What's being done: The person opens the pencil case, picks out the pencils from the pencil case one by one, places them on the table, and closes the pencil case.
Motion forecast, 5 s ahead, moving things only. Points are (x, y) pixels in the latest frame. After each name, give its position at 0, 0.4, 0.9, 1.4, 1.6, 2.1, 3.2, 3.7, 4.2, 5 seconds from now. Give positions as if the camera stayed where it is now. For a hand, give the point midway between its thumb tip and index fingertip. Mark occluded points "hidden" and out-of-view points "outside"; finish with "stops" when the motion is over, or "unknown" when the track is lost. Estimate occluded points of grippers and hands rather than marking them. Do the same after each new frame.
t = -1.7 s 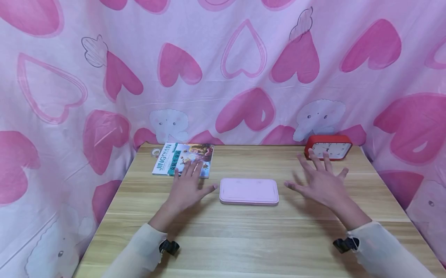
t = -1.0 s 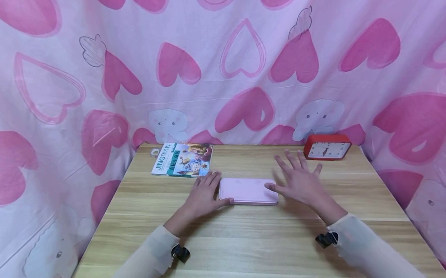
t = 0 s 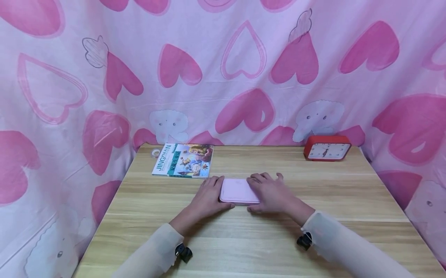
right hand: (248, 195) (248, 196) (248, 195) (245, 191) (247, 195) (248, 194) (252, 170) (263, 171) (264, 181) (264, 188)

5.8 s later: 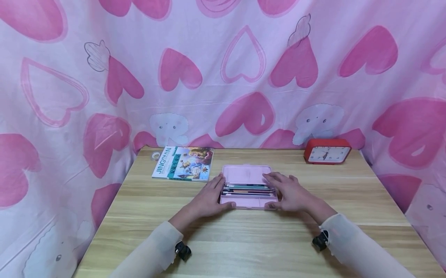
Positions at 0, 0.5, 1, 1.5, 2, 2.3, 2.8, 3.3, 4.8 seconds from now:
green pencil: hidden (248, 188) (248, 188) (248, 188) (249, 188) (254, 185) (273, 180) (299, 178) (304, 183)
right hand: (265, 192) (257, 191) (253, 192) (253, 193) (254, 193) (256, 189) (274, 184) (300, 182) (305, 185)

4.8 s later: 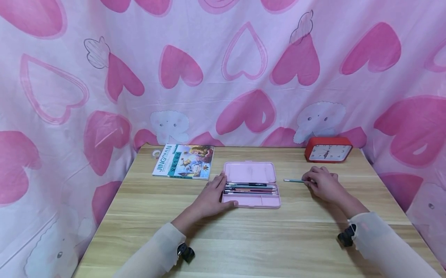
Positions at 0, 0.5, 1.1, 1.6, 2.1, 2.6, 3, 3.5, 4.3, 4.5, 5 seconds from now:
green pencil: hidden hidden (250, 188) (250, 188) (250, 187) (250, 187) (250, 187) (250, 186) (250, 184) (251, 183) (259, 179)
right hand: (306, 184) (291, 181) (264, 188) (262, 192) (262, 191) (262, 192) (262, 192) (262, 191) (262, 190) (262, 187) (270, 183)

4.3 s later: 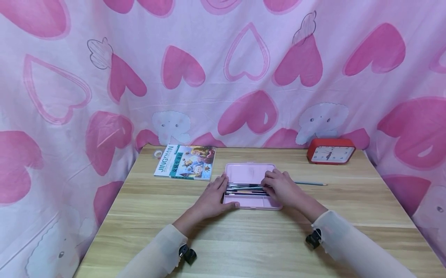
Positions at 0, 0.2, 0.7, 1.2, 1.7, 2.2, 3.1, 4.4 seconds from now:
green pencil: (252, 185) (253, 184) (261, 180) (279, 179) (297, 182) (306, 185) stops
right hand: (264, 191) (264, 189) (272, 184) (291, 182) (310, 185) (320, 189) (318, 186) (276, 186)

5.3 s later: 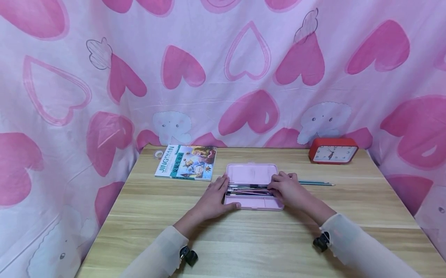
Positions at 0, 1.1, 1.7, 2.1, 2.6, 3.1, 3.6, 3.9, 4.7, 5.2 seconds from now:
red and black pencil: (252, 191) (254, 187) (263, 184) (277, 181) (291, 180) (304, 181) (310, 185) stops
right hand: (270, 194) (269, 191) (278, 186) (292, 184) (306, 184) (321, 186) (326, 188) (325, 188) stops

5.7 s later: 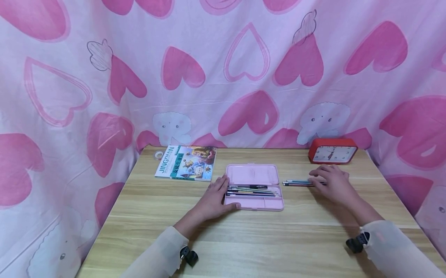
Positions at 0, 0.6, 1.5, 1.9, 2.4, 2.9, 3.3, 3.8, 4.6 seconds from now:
pink pencil: hidden hidden hidden (252, 191) (252, 191) (253, 190) (253, 190) (253, 188) (265, 183)
right hand: (311, 180) (288, 176) (265, 190) (264, 197) (265, 199) (264, 198) (264, 197) (266, 193) (277, 186)

